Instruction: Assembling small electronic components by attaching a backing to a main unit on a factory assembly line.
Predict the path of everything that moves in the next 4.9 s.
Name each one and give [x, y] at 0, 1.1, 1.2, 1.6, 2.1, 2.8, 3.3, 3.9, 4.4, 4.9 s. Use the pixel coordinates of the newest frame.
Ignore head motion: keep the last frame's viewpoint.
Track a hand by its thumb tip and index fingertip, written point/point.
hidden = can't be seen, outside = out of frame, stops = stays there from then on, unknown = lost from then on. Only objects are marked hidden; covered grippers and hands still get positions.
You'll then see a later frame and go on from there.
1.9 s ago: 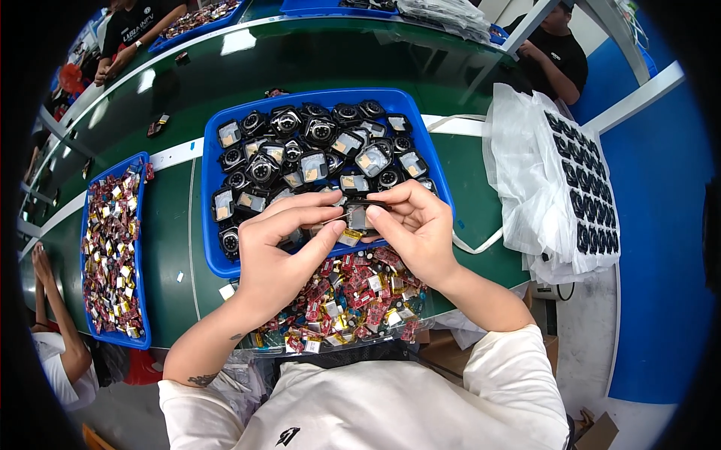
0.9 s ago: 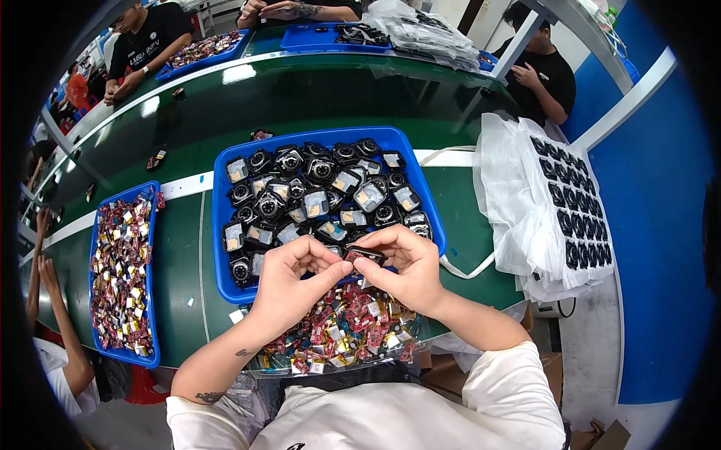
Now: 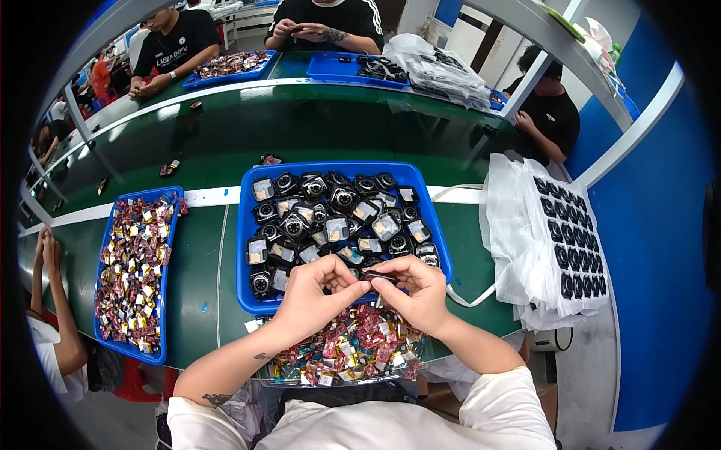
black smartwatch casing: [380, 277] hidden hidden hidden [337, 166] stops
red circuit board with battery: [367, 281] hidden hidden hidden hidden hidden hidden [344, 159] stops
red circuit board with battery: hidden hidden hidden hidden hidden [392, 267] [394, 276] [372, 274] [370, 281] [369, 275]
left hand: [362, 288]/[352, 286] [374, 250]/[362, 279] [365, 239]/[360, 276] [364, 238]/[360, 274] [370, 243]/[365, 274] [383, 263]/[383, 273] [386, 278]/[386, 261] [363, 276]/[350, 270] [356, 276]/[358, 272] [353, 274]/[356, 267]
right hand: [377, 283]/[376, 267] [420, 137]/[423, 143] [409, 151]/[412, 162] [372, 350]/[360, 330] [375, 337]/[374, 329] [397, 265]/[398, 241] [402, 268]/[402, 256] [384, 271]/[385, 256] [379, 280]/[380, 257] [380, 275]/[385, 259]

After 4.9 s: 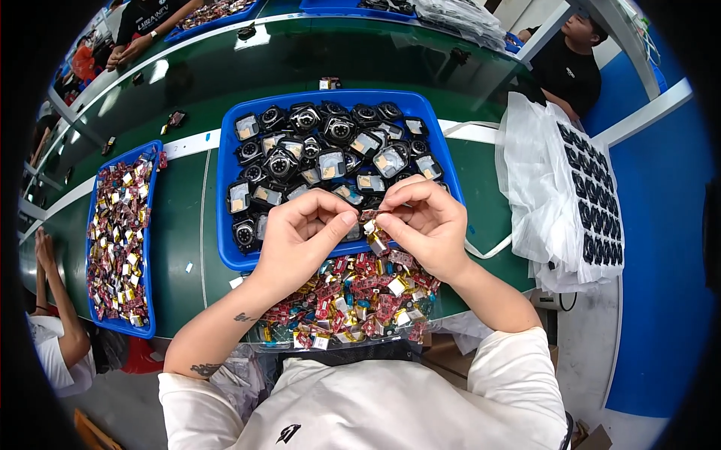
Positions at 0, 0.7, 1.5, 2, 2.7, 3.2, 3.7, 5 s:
black smartwatch casing: hidden hidden hidden hidden hidden [347, 228] [350, 223] [358, 214]
red circuit board with battery: [370, 222] [356, 218] [355, 225] [343, 224] [352, 229] [321, 221] [321, 220] [331, 221]
left hand: [350, 221]/[354, 212] [354, 217]/[352, 205] [357, 230]/[359, 225] [354, 226]/[354, 226] [357, 231]/[358, 229] [323, 198]/[328, 197] [328, 200]/[333, 198] [343, 214]/[347, 214]
right hand: [383, 222]/[388, 202] [380, 222]/[377, 203] [387, 207]/[378, 202] [376, 229]/[372, 229] [378, 217]/[382, 222] [363, 240]/[347, 211] [353, 248]/[351, 209] [370, 230]/[376, 200]

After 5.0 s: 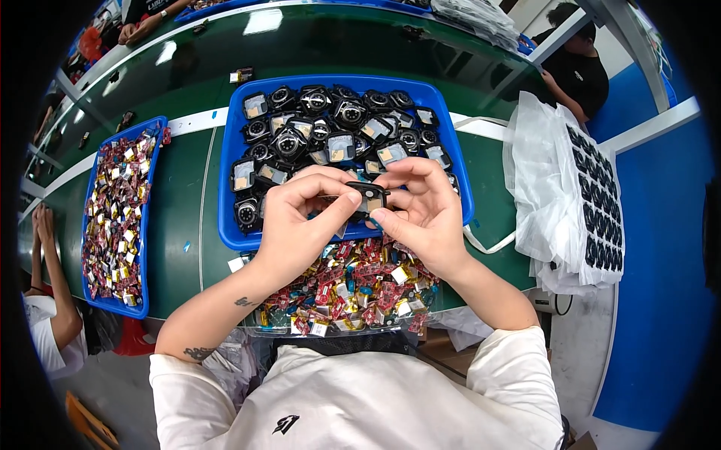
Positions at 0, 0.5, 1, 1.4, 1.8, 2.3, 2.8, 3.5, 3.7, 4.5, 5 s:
black smartwatch casing: [367, 198] [364, 194] [364, 202] [384, 194] [388, 194] [387, 201] [399, 187] hidden hidden [331, 68] [331, 68]
red circuit board with battery: [338, 204] [329, 203] [324, 206] [367, 205] [377, 202] [389, 207] [415, 200] [366, 67] [339, 66] stops
left hand: [351, 198]/[355, 198] [350, 197]/[353, 197] [349, 197]/[350, 199] [360, 205]/[364, 188] [363, 209]/[362, 197] [363, 209]/[356, 181] [373, 197]/[365, 189] [344, 71]/[330, 65] [360, 66]/[354, 63] [331, 215]/[336, 208] [344, 241]/[352, 216]
right hand: [378, 215]/[386, 185] [379, 218]/[367, 206] [389, 200]/[391, 198] [396, 190]/[396, 183] [388, 192]/[380, 174] [380, 212]/[379, 192] [388, 199]/[385, 182] [355, 251]/[342, 235] [345, 277]/[338, 260] [351, 272]/[351, 255] [358, 241]/[361, 231]

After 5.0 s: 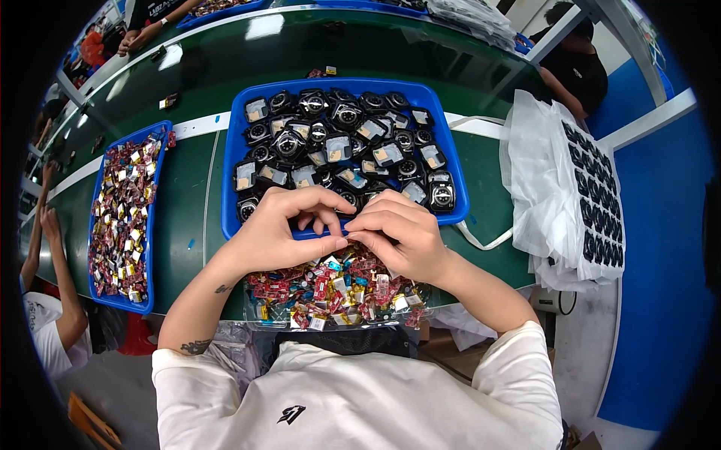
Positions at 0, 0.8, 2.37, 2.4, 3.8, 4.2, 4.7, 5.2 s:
red circuit board with battery: [346, 236] [346, 226] [338, 227] [339, 227] [337, 225] [317, 215] [320, 205] [308, 221]
left hand: [341, 237]/[348, 213] [332, 233]/[353, 190] [337, 228]/[336, 221] [338, 229]/[337, 222] [339, 224]/[337, 220] [317, 204]/[319, 204] [315, 199]/[319, 201] [323, 203]/[320, 207]
right hand: [354, 238]/[357, 228] [365, 223]/[370, 218] [362, 234]/[364, 225] [363, 235]/[364, 228] [361, 231]/[364, 227] [350, 250]/[360, 245] [344, 264]/[351, 251] [379, 134]/[396, 120]

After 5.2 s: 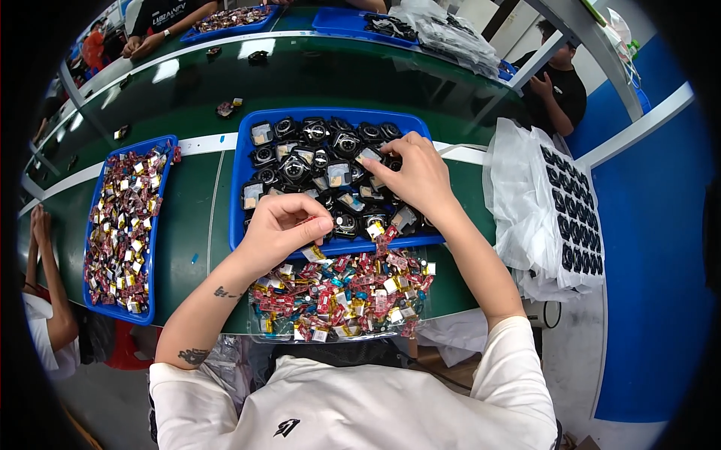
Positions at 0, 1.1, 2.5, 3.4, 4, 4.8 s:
black smartwatch casing: [391, 161] [345, 226] [360, 214] [369, 182] [340, 147] [302, 105]
red circuit board with battery: [314, 240] [311, 229] [344, 219] [361, 182] [321, 101] [297, 102]
left hand: [329, 224]/[325, 227] [329, 228]/[326, 226] [332, 230]/[333, 226] [343, 177]/[338, 174] [316, 100]/[301, 95] [320, 217]/[324, 212]
right hand: [374, 162]/[389, 149] [343, 233]/[334, 214] [354, 218]/[358, 206] [362, 208]/[363, 190] [338, 292]/[338, 273] [338, 323]/[338, 304]

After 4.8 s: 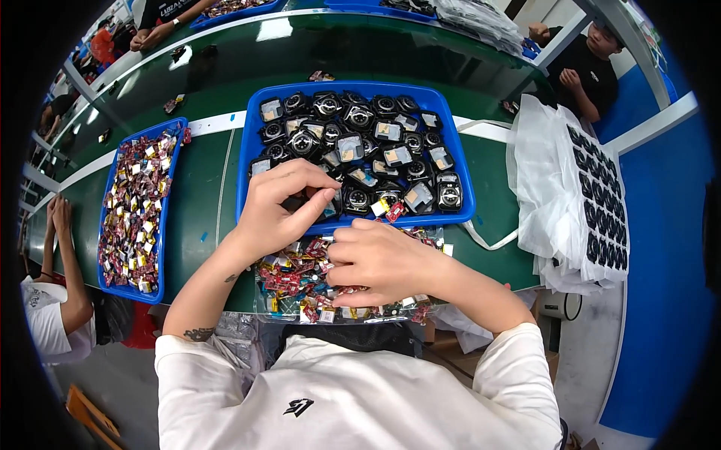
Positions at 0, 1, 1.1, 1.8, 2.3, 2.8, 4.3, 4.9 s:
red circuit board with battery: hidden [350, 238] [350, 235] [330, 215] [329, 220] [300, 199] [310, 211] [315, 211]
left hand: [327, 192]/[332, 187] [331, 235]/[326, 232] [329, 231]/[322, 227] [336, 221]/[329, 202] [343, 225]/[344, 216] [318, 192]/[320, 190] [334, 219]/[332, 213] [335, 217]/[331, 217]
right hand: [346, 303]/[346, 284] [355, 242]/[354, 226] [358, 235]/[357, 218] [361, 208]/[358, 201] [359, 223]/[360, 230] [360, 241]/[349, 228] [364, 200]/[358, 187] [352, 220]/[342, 195]

